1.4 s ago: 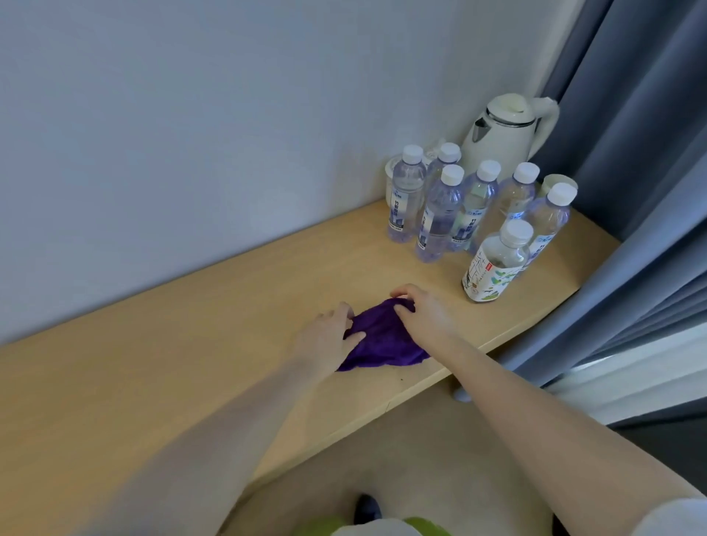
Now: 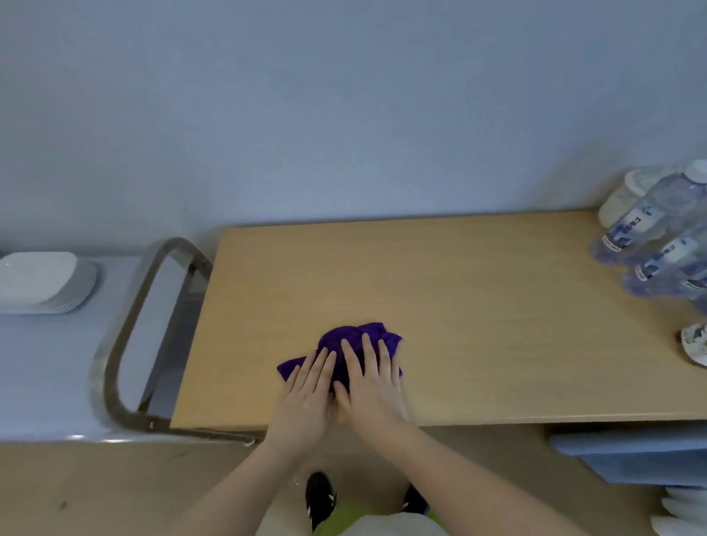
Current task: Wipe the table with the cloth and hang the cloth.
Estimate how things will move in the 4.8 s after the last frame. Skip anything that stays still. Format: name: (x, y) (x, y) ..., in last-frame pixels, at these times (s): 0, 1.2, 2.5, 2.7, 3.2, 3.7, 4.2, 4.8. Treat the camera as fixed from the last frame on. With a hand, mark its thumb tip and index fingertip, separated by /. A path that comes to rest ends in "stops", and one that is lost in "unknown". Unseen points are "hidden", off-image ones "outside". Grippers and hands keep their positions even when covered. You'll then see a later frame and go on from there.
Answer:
purple cloth: (348, 355) (406, 370) (356, 332) (367, 350) (390, 387) (416, 397) (398, 317) (410, 389)
left hand: (332, 386)/(326, 347) (380, 398)/(382, 353) (333, 368)/(328, 335) (351, 388)/(345, 350) (374, 450)/(369, 403) (396, 423)/(395, 392) (390, 320)/(381, 306) (390, 403)/(399, 369)
right hand: (335, 379)/(346, 338) (386, 398)/(400, 373) (341, 359)/(338, 327) (357, 379)/(351, 347) (377, 428)/(372, 387) (418, 431)/(403, 399) (402, 325)/(397, 291) (414, 421)/(404, 377)

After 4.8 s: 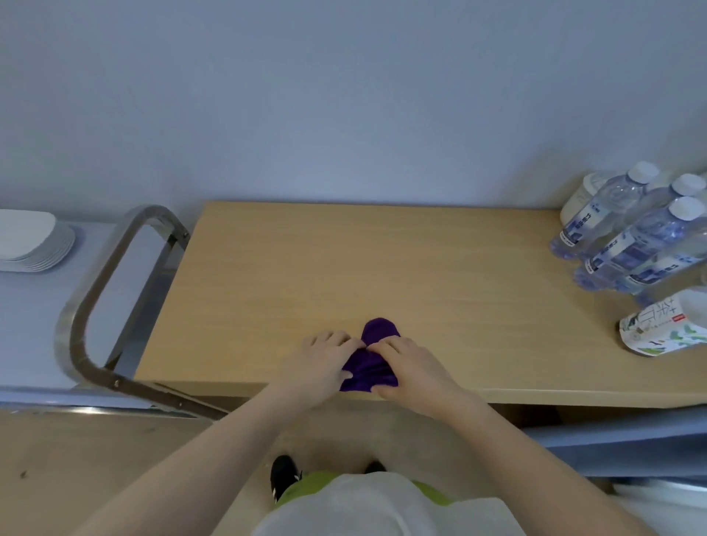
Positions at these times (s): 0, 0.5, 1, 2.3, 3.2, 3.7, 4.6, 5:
purple cloth: (371, 357) (376, 368) (360, 290) outside (32, 274) (77, 316) (53, 287) (71, 304)
left hand: (352, 369)/(364, 338) (356, 385)/(365, 358) (342, 307)/(344, 287) (18, 322)/(67, 326) (21, 301)/(41, 303) (47, 333)/(39, 321) (4, 300)/outside (28, 320)/(2, 317)
right hand: (371, 385)/(367, 346) (388, 399)/(376, 368) (377, 294)/(387, 258) outside outside (90, 281)/(91, 267) (50, 234)/(51, 232) (62, 255)/(63, 255)

